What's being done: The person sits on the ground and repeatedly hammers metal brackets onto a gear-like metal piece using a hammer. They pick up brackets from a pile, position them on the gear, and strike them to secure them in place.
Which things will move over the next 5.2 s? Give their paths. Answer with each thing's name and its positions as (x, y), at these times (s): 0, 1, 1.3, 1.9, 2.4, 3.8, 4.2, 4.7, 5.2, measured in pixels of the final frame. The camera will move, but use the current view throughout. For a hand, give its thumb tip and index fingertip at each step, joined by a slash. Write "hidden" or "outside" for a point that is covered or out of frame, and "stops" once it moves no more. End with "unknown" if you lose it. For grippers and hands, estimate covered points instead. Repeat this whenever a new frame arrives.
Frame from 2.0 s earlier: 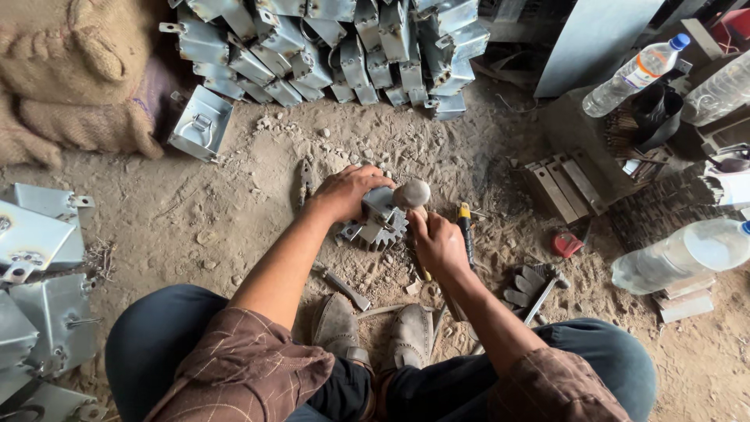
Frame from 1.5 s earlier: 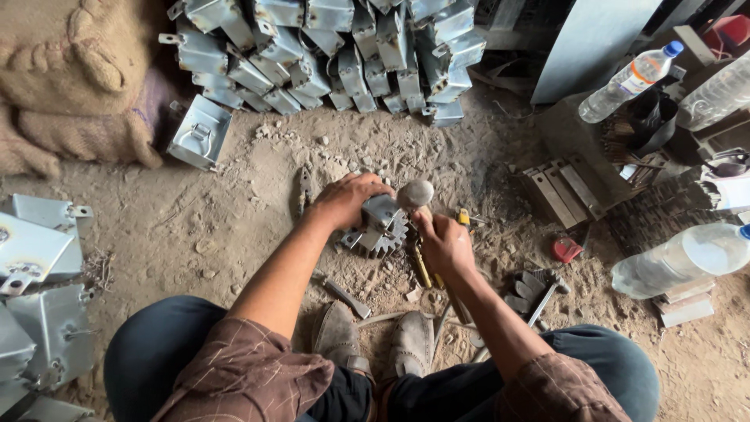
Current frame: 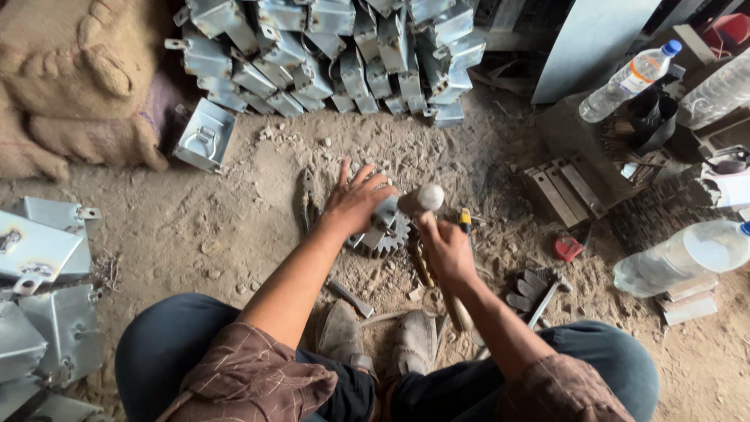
wooden-handled hammer: (428, 225) (466, 206) (456, 206) (455, 207) (462, 210) (432, 233) (430, 248) (436, 230) (437, 258)
galvanized box-shaped metal bracket: (381, 215) (364, 208) (362, 207) (378, 203) (375, 206) (381, 227) stops
left hand: (363, 211)/(397, 190) (334, 225)/(339, 191) (337, 233)/(342, 189) (366, 216)/(377, 182) (358, 219)/(367, 181) (360, 231)/(382, 209) (365, 235)/(381, 208) (360, 231)/(382, 209) (359, 231)/(379, 214)
right hand: (427, 216)/(421, 241) (467, 192)/(456, 221) (458, 193)/(451, 225) (453, 196)/(447, 227) (460, 197)/(455, 227) (429, 222)/(430, 248) (430, 235)/(433, 264) (432, 221)/(432, 248) (428, 252)/(430, 270)

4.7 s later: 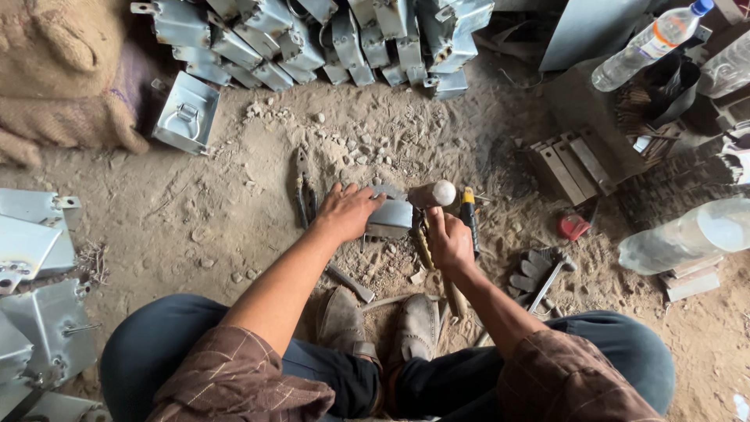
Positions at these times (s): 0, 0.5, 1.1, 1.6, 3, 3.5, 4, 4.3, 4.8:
wooden-handled hammer: (438, 219) (441, 248) (425, 290) (437, 301) (431, 309) stops
galvanized box-shaped metal bracket: (382, 216) (381, 222) (407, 199) (390, 193) (227, 96) (211, 93) (232, 123) stops
left hand: (358, 223)/(380, 198) (356, 222)/(377, 204) (372, 215)/(364, 185) (355, 210)/(344, 176) (239, 134)/(227, 113) (227, 121)/(219, 100) (194, 223)/(201, 197) (284, 260)/(281, 230) outside
right hand: (435, 211)/(435, 239) (430, 242)/(433, 260) (427, 296)/(415, 289) (423, 309)/(436, 299) (447, 283)/(432, 270) (442, 288)/(432, 277) (452, 319)/(435, 290) (453, 327)/(437, 300) (449, 296)/(442, 277)

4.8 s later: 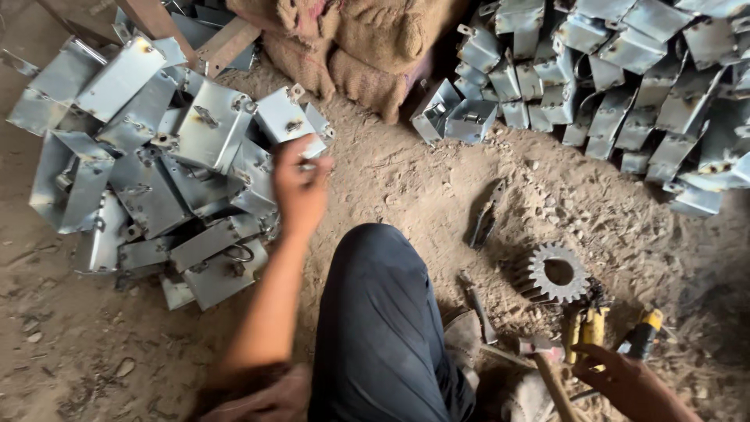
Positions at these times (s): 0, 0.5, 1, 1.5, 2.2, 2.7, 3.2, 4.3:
wooden-handled hammer: (548, 373) (548, 373) (548, 373) (548, 373) (548, 373) (548, 373) (548, 373) (564, 368)
galvanized box-shaped metal bracket: hidden hidden hidden (442, 136) (537, 289) (539, 282) (555, 284) (574, 266)
left hand: (326, 159)/(315, 138) (219, 128)/(218, 107) (395, 155)/(398, 144) (439, 141)/(439, 128) (535, 252)/(529, 249) (549, 264)/(544, 240) (540, 311)/(571, 268) (540, 249)/(592, 252)
right hand: (577, 369)/(576, 351) (572, 371)/(574, 348) (563, 361)/(566, 338) (572, 345)/(581, 314) (586, 309)/(567, 302) (563, 316)/(557, 303) (570, 315)/(556, 307) (557, 369)/(549, 380)

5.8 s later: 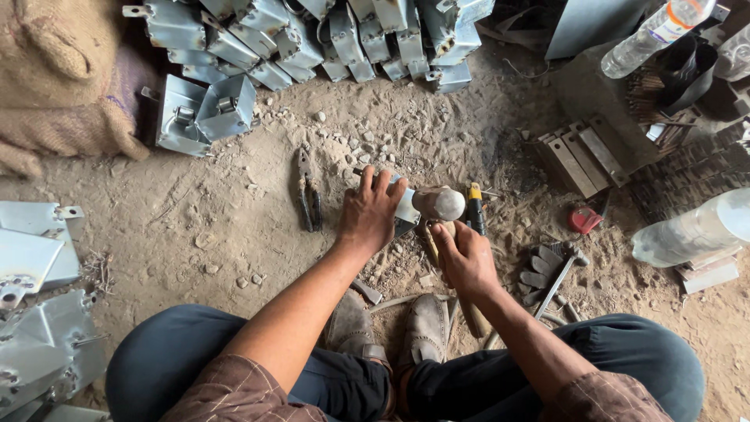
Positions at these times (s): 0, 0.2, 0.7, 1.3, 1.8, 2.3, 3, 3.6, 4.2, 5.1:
wooden-handled hammer: (446, 232) (446, 232) (448, 226) (449, 226) (451, 223) (453, 227) (425, 228) (421, 222) (418, 220) (413, 218)
left hand: (375, 208)/(398, 177) (378, 214)/(399, 181) (371, 213)/(398, 181) (374, 216)/(399, 180) (377, 217)/(400, 172) (373, 214)/(372, 195) (390, 208)/(381, 203) (393, 214)/(384, 203) stops
right hand: (434, 228)/(435, 244) (435, 222)/(437, 242) (441, 214)/(439, 235) (439, 212)/(440, 235) (438, 215)/(441, 238) (437, 219)/(438, 236) (417, 226)/(418, 240) (414, 216)/(419, 234) (409, 214)/(415, 232) (407, 209)/(414, 225)

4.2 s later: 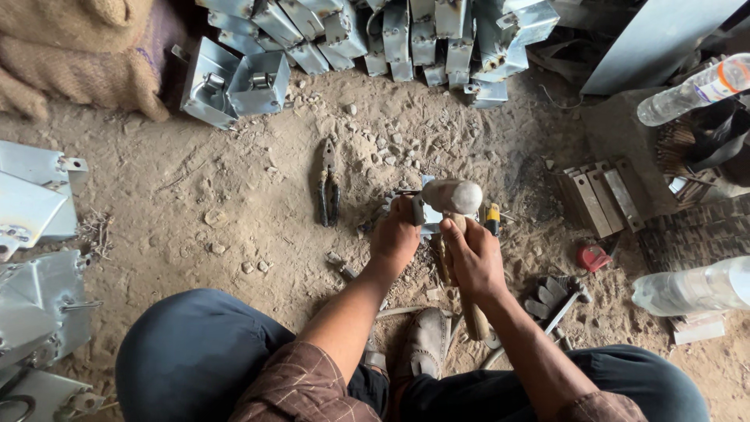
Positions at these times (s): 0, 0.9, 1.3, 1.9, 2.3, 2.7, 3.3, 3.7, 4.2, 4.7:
wooden-handled hammer: (458, 230) (453, 226) (449, 224) (460, 211) (456, 217) (514, 218) (462, 250) (453, 250) (453, 250) (463, 249)
galvanized box-shaped metal bracket: (428, 210) (427, 213) (425, 216) (430, 206) (425, 212) (413, 209) (384, 207) stops
left hand: (417, 218)/(405, 206) (418, 217)/(406, 208) (419, 219)/(410, 207) (416, 219)/(406, 206) (410, 216)/(403, 205) (409, 190)/(408, 188) (390, 209)/(405, 185) (397, 205)/(401, 192) (396, 207)/(405, 195) (396, 207)/(404, 198)
right hand: (445, 222)/(445, 240) (443, 216)/(444, 233) (441, 214)/(440, 237) (449, 207)/(446, 225) (446, 210)/(443, 228) (499, 210)/(491, 217) (454, 254)/(453, 262) (449, 250)/(447, 251) stops

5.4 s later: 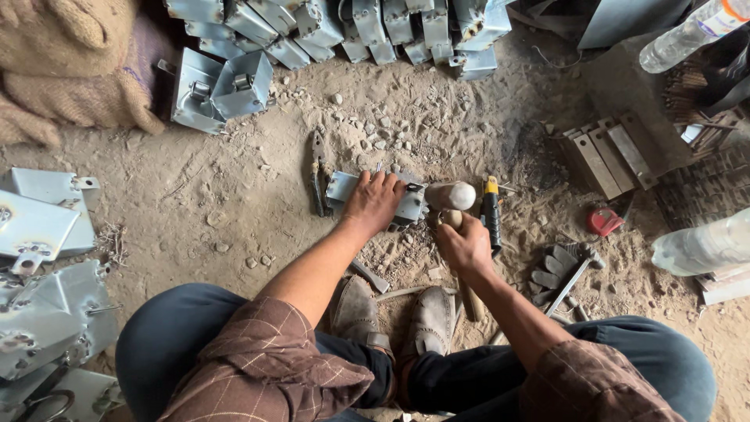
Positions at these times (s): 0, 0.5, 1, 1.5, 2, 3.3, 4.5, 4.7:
galvanized box-shaped metal bracket: (375, 196) (372, 198) (372, 196) (372, 195) (370, 196) (380, 226) (398, 218) (392, 225)
left hand: (385, 193)/(394, 181) (385, 193)/(394, 182) (383, 193)/(391, 183) (385, 195)/(391, 184) (382, 193)/(389, 181) (371, 202)/(384, 201) (389, 232)/(389, 228) (378, 215)/(383, 219)
right hand: (443, 227)/(442, 228) (443, 223)/(440, 231) (440, 223)/(440, 231) (439, 223)/(440, 227) (436, 223)/(437, 226) (421, 222)/(437, 225) (437, 218)/(434, 232) (445, 213)/(433, 236)

